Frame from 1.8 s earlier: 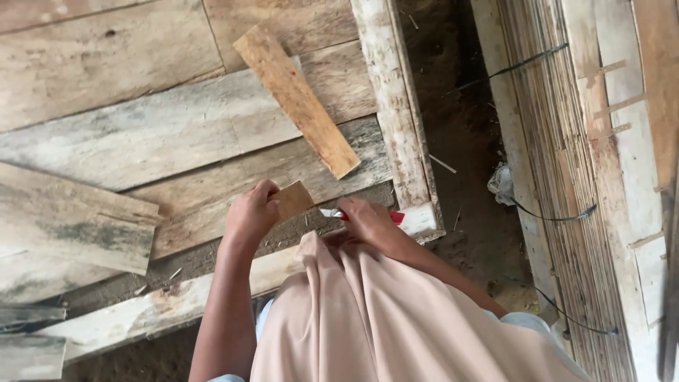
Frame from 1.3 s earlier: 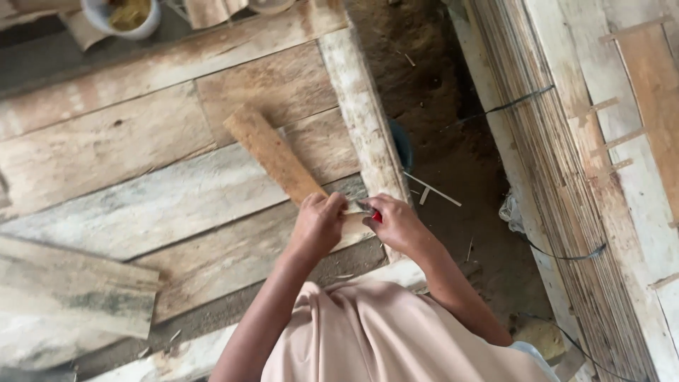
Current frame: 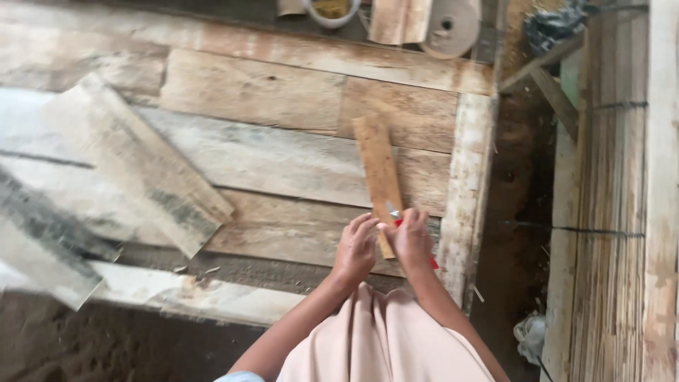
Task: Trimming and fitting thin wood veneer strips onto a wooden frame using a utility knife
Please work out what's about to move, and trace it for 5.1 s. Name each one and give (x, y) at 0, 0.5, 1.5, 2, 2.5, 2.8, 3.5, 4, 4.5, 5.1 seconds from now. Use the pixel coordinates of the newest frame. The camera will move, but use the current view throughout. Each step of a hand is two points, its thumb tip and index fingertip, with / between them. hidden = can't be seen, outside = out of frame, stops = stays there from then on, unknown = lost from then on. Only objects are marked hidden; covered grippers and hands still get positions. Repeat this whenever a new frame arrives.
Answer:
red utility knife: (403, 226) (334, 201) (171, 175) (80, 195) (75, 183) (53, 188) (45, 269) (117, 239) (87, 217) (70, 144)
short orange veneer strip: (379, 180) (326, 159) (405, 182) stops
wide stained veneer sheet: (138, 164) (138, 164) (82, 140) (40, 185) (30, 185) (6, 182) outside (49, 141) (52, 134) (21, 58)
long grey veneer sheet: (42, 244) (42, 244) (42, 244) (42, 244) outside outside outside outside outside outside
left hand: (375, 240)/(379, 221) (228, 233)/(218, 216) (59, 203)/(62, 192) (37, 224)/(13, 220) (2, 206)/(14, 199) outside/(4, 198) outside (12, 172)/(36, 167) (12, 162)/(31, 163) outside
right hand: (382, 228)/(405, 219) (320, 207)/(329, 197) (159, 185)/(169, 173) (69, 207)/(75, 185) (64, 206)/(73, 183) (51, 195)/(41, 167) (22, 250)/(21, 226) (109, 208)/(118, 201) (77, 181)/(92, 188) (67, 104)/(80, 117)

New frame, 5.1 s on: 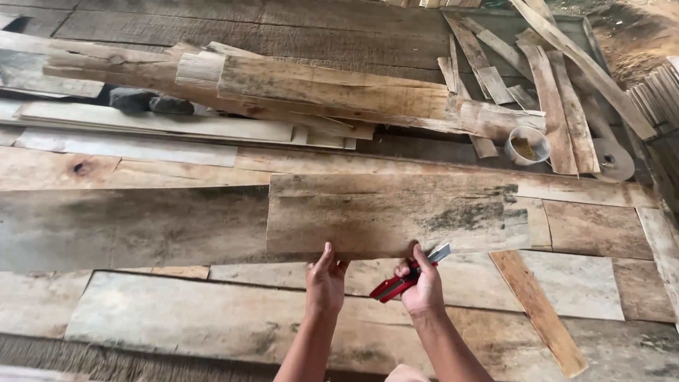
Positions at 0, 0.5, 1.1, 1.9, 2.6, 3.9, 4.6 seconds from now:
red utility knife: (406, 276) (394, 266) (396, 238) (400, 128) (397, 152) (531, 328) (531, 329)
short orange veneer strip: (535, 308) (535, 308) (535, 308) (535, 308) (535, 308) (501, 293) (483, 295)
wide stained veneer sheet: (393, 215) (378, 206) (380, 173) (403, 72) (395, 66) hidden hidden
long grey veneer sheet: (159, 226) (197, 198) (201, 162) (245, 52) (247, 46) hidden hidden
left hand: (329, 247)/(330, 247) (325, 235)/(325, 236) (329, 202)/(332, 206) (355, 93)/(354, 107) (369, 126)/(363, 103) outside/(467, 378) outside
right hand: (418, 243)/(417, 253) (406, 239)/(402, 239) (413, 211)/(407, 214) (414, 98)/(409, 106) (401, 124)/(399, 127) (526, 345)/(538, 319) (523, 344)/(527, 317)

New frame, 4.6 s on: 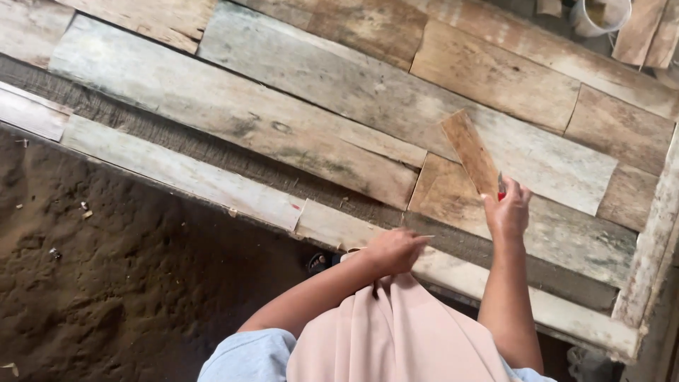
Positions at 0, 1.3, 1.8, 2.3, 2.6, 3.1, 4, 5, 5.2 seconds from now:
red utility knife: (501, 192) (428, 261) (421, 236) (449, 229) (450, 247) stops
short orange veneer strip: (475, 161) (480, 181) stops
left hand: (420, 252)/(425, 247) (394, 221)/(393, 218) (389, 254)/(387, 253) (385, 254)/(382, 244) (388, 261)/(388, 246) (502, 317)/(504, 307) outside outside outside
right hand: (485, 199)/(504, 180) (417, 258)/(418, 254) (409, 228)/(414, 224) (439, 228)/(454, 206) (447, 275)/(455, 260) (499, 318)/(501, 305) outside outside outside

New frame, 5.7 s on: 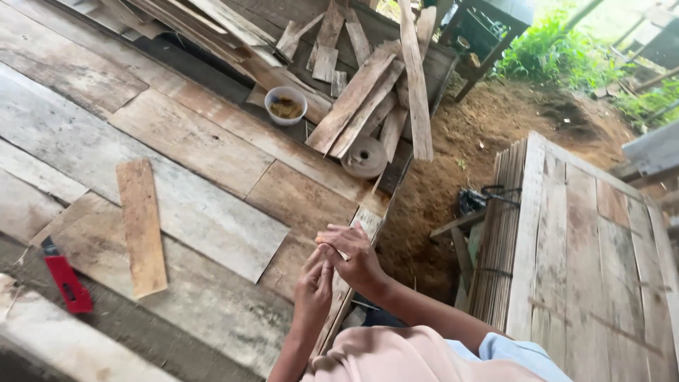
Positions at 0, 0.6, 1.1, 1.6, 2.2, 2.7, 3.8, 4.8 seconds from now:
long narrow tan veneer strip: (416, 80) (443, 3) (465, 23) outside (448, 2) (455, 13) outside outside
long pale knotted veneer strip: (422, 37) (422, 37) (422, 37) (422, 37) (422, 37) (452, 108) (394, 90) (379, 89)
broad reddish veneer strip: (350, 98) (350, 98) (350, 98) (350, 98) (350, 98) (350, 98) (350, 98) (433, 27)
narrow pale veneer strip: (368, 108) (368, 108) (368, 108) (368, 108) (368, 108) (368, 108) (413, 90) (414, 76)
left hand: (331, 268)/(335, 258) (419, 134)/(419, 132) (421, 103)/(420, 97) (424, 91)/(421, 83) (405, 103)/(402, 98) (413, 109)/(404, 104) (406, 92)/(397, 89) (394, 95)/(393, 92)
right hand: (322, 250)/(318, 242) (411, 115)/(415, 101) (444, 99)/(444, 97) (436, 99)/(428, 101) (421, 117)/(444, 90) (450, 105)/(452, 100) (406, 105)/(411, 100) (415, 114)/(428, 92)

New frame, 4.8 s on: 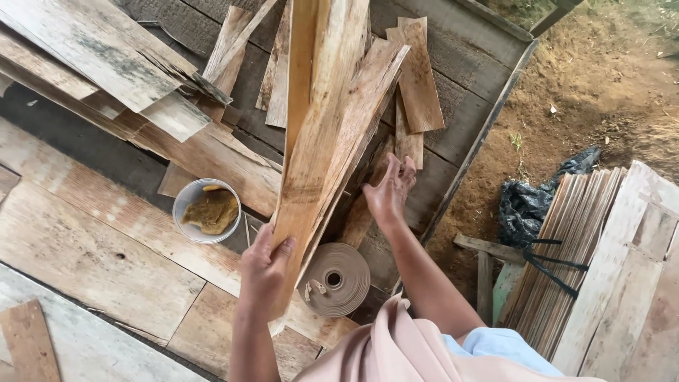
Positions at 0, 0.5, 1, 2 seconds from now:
long narrow tan veneer strip: (301, 90) (360, 98) (371, 94) (374, 86)
long pale knotted veneer strip: (321, 133) (376, 118) (368, 111) (297, 107)
broad reddish veneer strip: (361, 106) (300, 185) stops
short dark brown veneer strip: (363, 207) (363, 207) (363, 207) (365, 190)
left hand: (292, 245)/(294, 228) (322, 247)/(313, 228) (324, 248)/(309, 224) (331, 246)/(330, 221)
right hand: (368, 190)/(390, 153) (363, 185)/(395, 156) (403, 174)/(424, 149) (392, 192)/(392, 158)

